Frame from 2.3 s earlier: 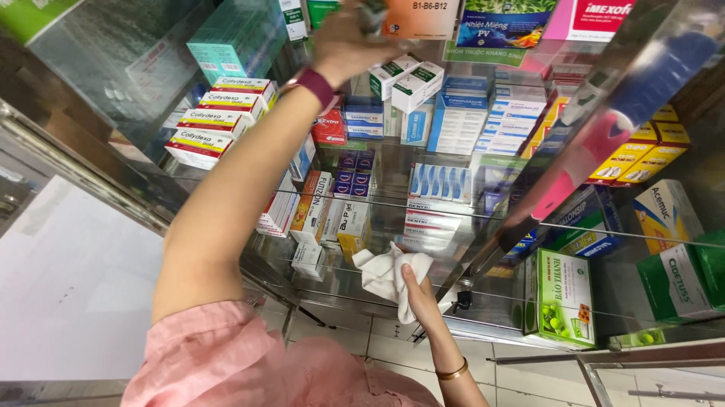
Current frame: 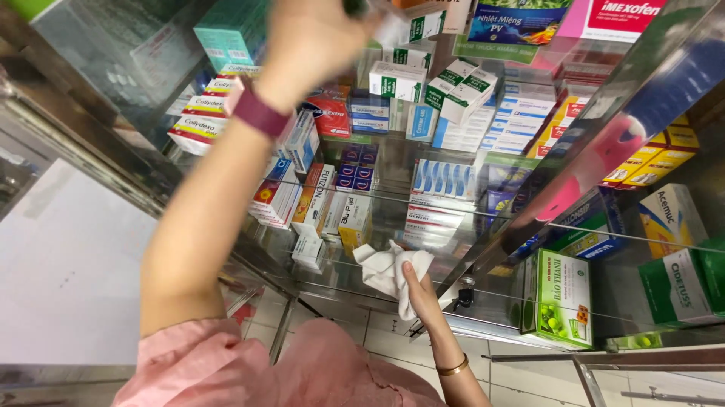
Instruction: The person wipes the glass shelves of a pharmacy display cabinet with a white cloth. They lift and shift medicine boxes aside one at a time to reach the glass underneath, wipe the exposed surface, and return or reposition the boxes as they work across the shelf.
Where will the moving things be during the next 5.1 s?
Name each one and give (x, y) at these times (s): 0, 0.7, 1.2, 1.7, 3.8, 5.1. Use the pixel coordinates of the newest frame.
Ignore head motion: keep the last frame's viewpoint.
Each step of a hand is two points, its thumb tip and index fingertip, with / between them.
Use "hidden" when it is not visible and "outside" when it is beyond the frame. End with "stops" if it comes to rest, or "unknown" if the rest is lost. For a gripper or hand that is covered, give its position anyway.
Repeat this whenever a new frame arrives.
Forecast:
white cloth: (390, 272) (385, 293) (392, 321) (387, 326) (357, 294) (401, 324)
small green and white medicine box: (419, 24) (419, 24) (419, 24) (419, 24) (419, 24) (379, 314)
small green and white medicine box: hidden (387, 178) (366, 308) (363, 307) hidden hidden
right hand: (408, 264)/(400, 259) (425, 272)/(389, 261) (387, 306)/(382, 271) (383, 307)/(371, 291) (370, 275)/(360, 261) (399, 316)/(389, 305)

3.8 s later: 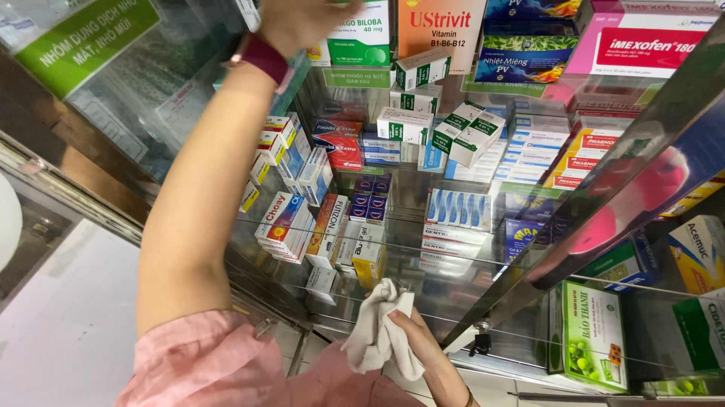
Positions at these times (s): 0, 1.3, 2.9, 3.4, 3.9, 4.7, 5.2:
white cloth: (379, 330) (425, 362) (412, 364) (408, 361) (403, 356) (405, 354) (421, 355)
small green and white medicine box: (404, 125) (404, 125) (404, 125) (404, 125) (404, 125) (382, 264) (409, 319)
small green and white medicine box: (423, 70) (404, 355) hidden hidden hidden hidden hidden
left hand: (362, 5)/(351, 5) (405, 395)/(402, 339) unknown
right hand: (393, 311)/(381, 295) (423, 353)/(412, 341) (433, 345)/(420, 335) (428, 341)/(414, 333) (425, 338)/(410, 328) (431, 332)/(398, 326) (421, 335)/(413, 318)

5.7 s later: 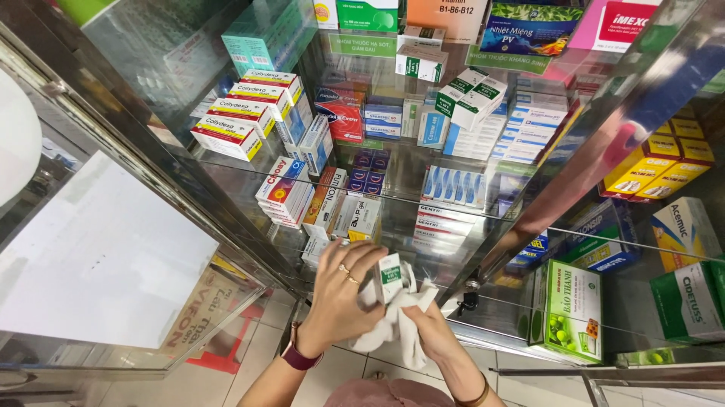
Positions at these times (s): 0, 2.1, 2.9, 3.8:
white cloth: (399, 322) (402, 318) (393, 324) (413, 313)
small green and white medicine box: (420, 63) (420, 63) (411, 57) (399, 282)
left hand: (389, 303)/(389, 256) outside (407, 65)/(413, 30) (398, 312)/(395, 266)
right hand: (408, 300)/(399, 287) (424, 303)/(409, 295) (412, 301)/(386, 297) (410, 298)/(401, 289)

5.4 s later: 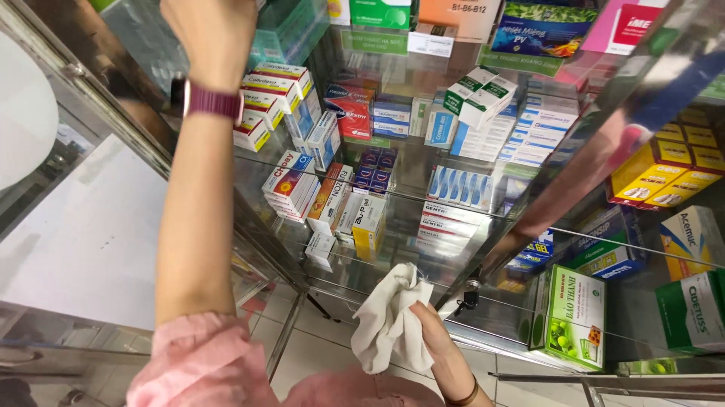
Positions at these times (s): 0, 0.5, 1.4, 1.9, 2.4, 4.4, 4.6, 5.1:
white cloth: (389, 320) (395, 320) (407, 321) (400, 320) (404, 308) (395, 324) stops
green and white box with price label: (432, 40) (432, 40) (439, 51) (405, 132) (395, 288) outside outside hidden
right hand: (412, 303)/(392, 287) (419, 306)/(403, 297) (433, 306)/(415, 298) (424, 300)/(393, 292) (398, 302)/(390, 291) (413, 305)/(395, 285) stops

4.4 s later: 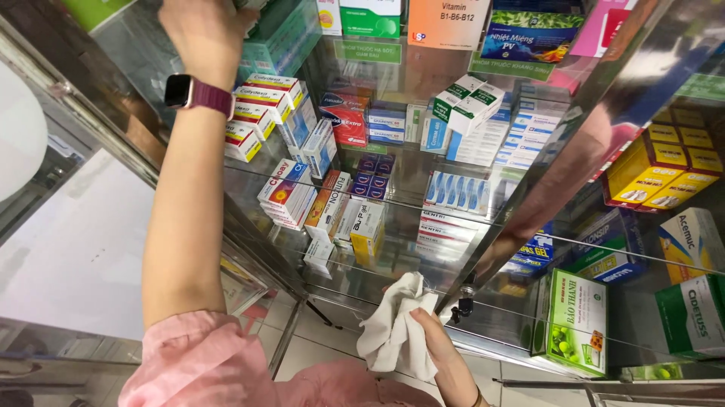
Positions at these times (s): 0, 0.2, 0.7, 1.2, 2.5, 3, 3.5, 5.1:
white cloth: (395, 327) (397, 324) (396, 324) (397, 328) (420, 329) (424, 312) (395, 337) (402, 320)
small green and white medicine box: (455, 97) (455, 97) (455, 97) (468, 94) (408, 315) (410, 316) (383, 313) hidden
left hand: (247, 14)/(228, 0) (243, 20)/(223, 3) (263, 14)/(237, 7) (493, 136)/(474, 73) (398, 341)/(424, 280) (406, 330)/(404, 301) (379, 332)/(396, 299) unknown
right hand: (413, 308)/(395, 287) (413, 306)/(394, 287) (414, 304)/(395, 287) (418, 309)/(396, 300) (422, 312)/(405, 284) (428, 286)/(410, 276) (406, 311)/(391, 289) (417, 309)/(396, 285)

